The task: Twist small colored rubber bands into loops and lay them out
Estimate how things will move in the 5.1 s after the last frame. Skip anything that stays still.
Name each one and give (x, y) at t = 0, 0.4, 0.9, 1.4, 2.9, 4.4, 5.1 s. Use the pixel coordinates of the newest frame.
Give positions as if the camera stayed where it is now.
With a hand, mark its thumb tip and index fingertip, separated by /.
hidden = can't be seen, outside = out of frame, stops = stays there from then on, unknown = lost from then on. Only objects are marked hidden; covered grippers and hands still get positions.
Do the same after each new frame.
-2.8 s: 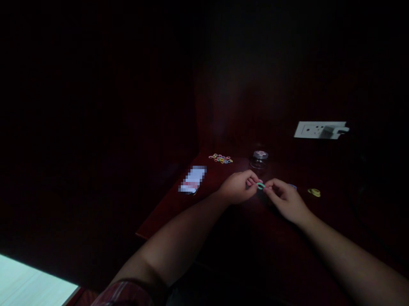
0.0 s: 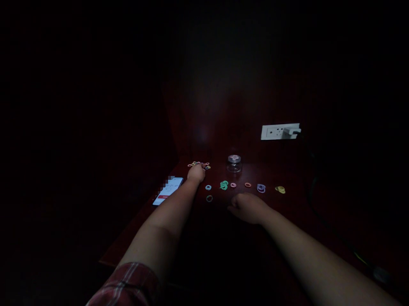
light blue rubber band: hidden hidden (221, 185) (229, 192) (200, 167) (234, 191) (235, 193)
left hand: (205, 170)/(205, 168) (205, 167)/(207, 167) (221, 184)/(223, 181) (228, 191)/(229, 187) (197, 164)/(201, 164) (234, 194)/(231, 192) (235, 196)/(233, 193)
right hand: (230, 208)/(237, 213) (230, 209)/(237, 213) (228, 205)/(227, 203) (230, 194)/(232, 197) (236, 189)/(238, 192) (235, 193)/(238, 197) (235, 197)/(236, 196)

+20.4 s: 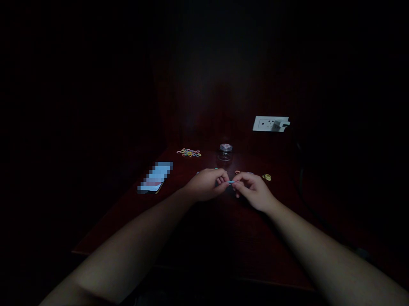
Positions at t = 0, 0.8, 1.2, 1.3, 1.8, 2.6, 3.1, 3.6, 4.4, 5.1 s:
left hand: (228, 185)/(227, 184) (229, 184)/(227, 181) (227, 184)/(228, 184) (228, 185)/(228, 184) (228, 184)/(227, 184) (236, 189)/(232, 185) (232, 181)/(230, 182) (226, 178)/(225, 179) (228, 185)/(227, 187) (226, 181)/(225, 183)
right hand: (231, 183)/(232, 187) (232, 181)/(232, 184) (232, 179)/(231, 183) (232, 180)/(231, 181) (234, 180)/(234, 186) (232, 178)/(234, 183) (235, 176)/(237, 180) (232, 180)/(236, 186) (235, 179)/(237, 184) (230, 187)/(228, 175)

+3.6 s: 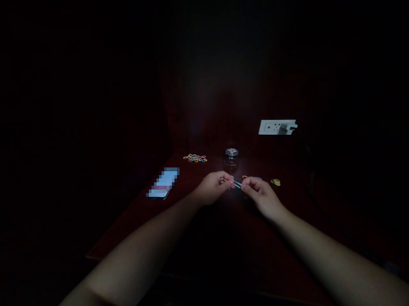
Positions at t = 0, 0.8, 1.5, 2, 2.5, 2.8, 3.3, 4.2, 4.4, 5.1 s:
left hand: (234, 183)/(233, 184) (236, 191)/(235, 193) (234, 187)/(233, 188) (237, 190)/(234, 188) (236, 188)/(236, 187) (236, 189)/(234, 187) (239, 193)/(237, 189) (239, 191)/(236, 189) (238, 190)/(239, 189) (237, 187)/(236, 186)
right hand: (240, 185)/(245, 192) (243, 184)/(246, 189) (238, 193)/(236, 180) (239, 189)/(235, 189) (239, 189)/(239, 192) (238, 190)/(238, 191) (241, 189)/(241, 190) (239, 188)/(240, 192) (238, 189)/(243, 196) (239, 188)/(238, 188)

